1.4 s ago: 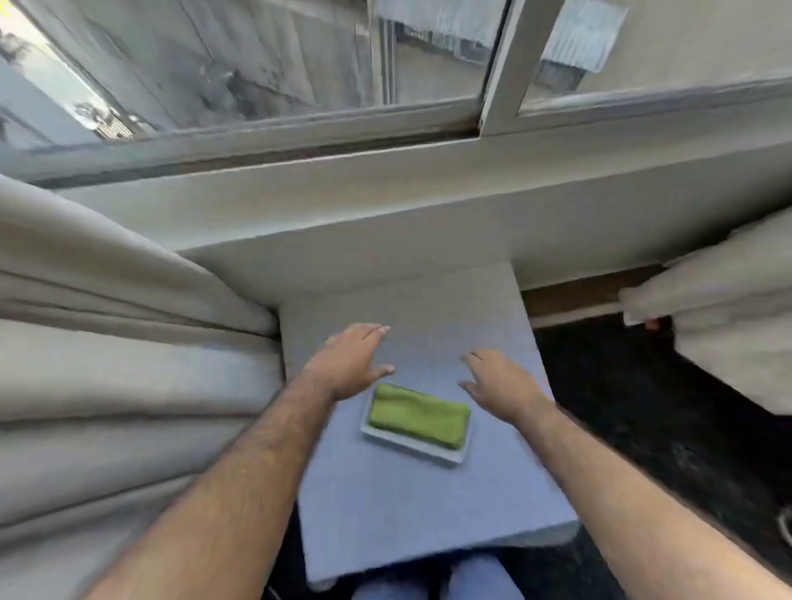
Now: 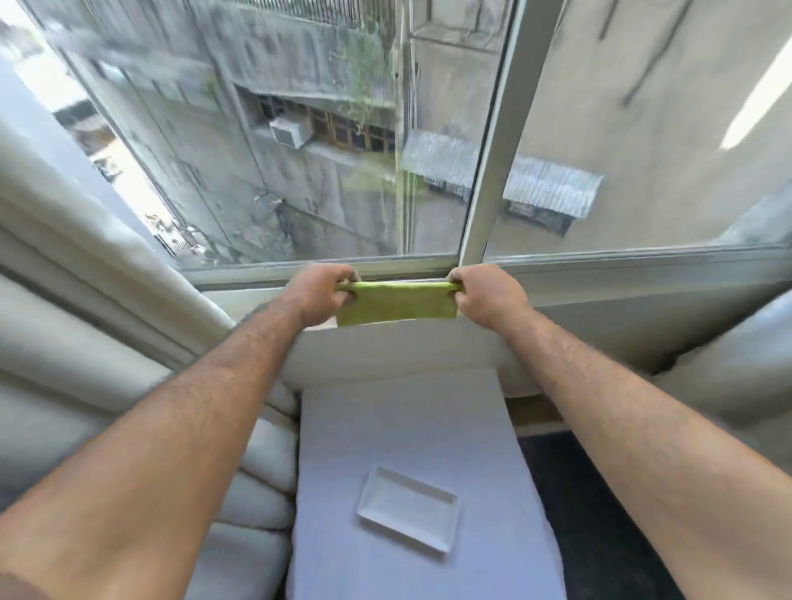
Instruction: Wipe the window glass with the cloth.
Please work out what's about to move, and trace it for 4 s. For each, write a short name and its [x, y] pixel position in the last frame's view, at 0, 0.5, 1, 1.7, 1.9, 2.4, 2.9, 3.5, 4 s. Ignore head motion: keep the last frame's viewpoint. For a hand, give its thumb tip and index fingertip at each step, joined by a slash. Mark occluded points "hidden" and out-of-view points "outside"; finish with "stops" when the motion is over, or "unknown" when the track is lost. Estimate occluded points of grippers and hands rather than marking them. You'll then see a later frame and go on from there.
folded green cloth: [397, 301] outside hidden outside outside hidden hidden hidden hidden
left hand: [346, 298]/[352, 291] outside unknown
right hand: [462, 296]/[449, 292] outside unknown

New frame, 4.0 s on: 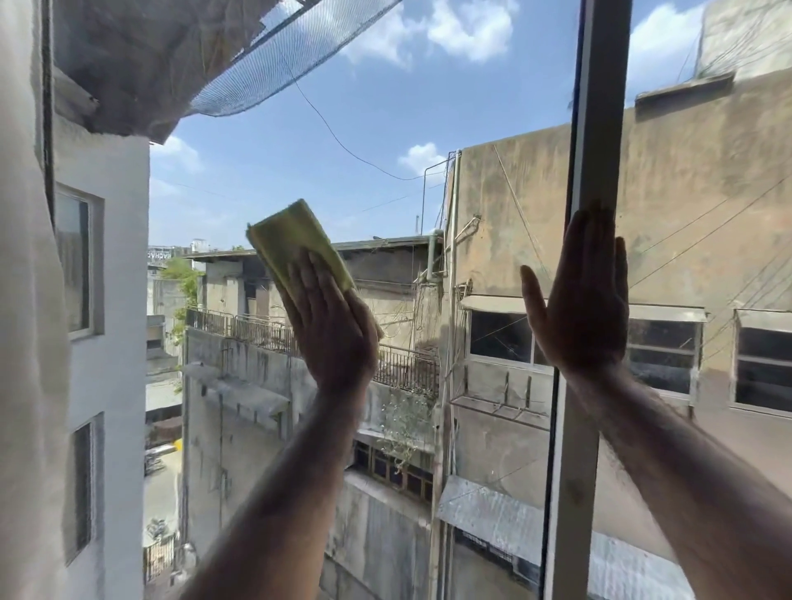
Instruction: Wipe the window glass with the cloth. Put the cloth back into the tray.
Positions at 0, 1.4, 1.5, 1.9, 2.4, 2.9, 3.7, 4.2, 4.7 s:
folded green cloth: [309, 266] [272, 297] [252, 249] [373, 248] [376, 262] [380, 271] [402, 551] outside hidden
left hand: [347, 291]/[311, 256] [311, 332]/[280, 289] [296, 273]/[254, 238] [419, 288]/[382, 238] [365, 235]/[356, 177] [354, 231]/[364, 212] [350, 533]/[336, 517] outside outside
right hand: [534, 262]/[596, 213] [534, 262]/[597, 211] [534, 261]/[597, 212] [535, 261]/[597, 212] [536, 260]/[596, 212] [523, 273]/[590, 223] [464, 587]/[463, 571] outside unknown

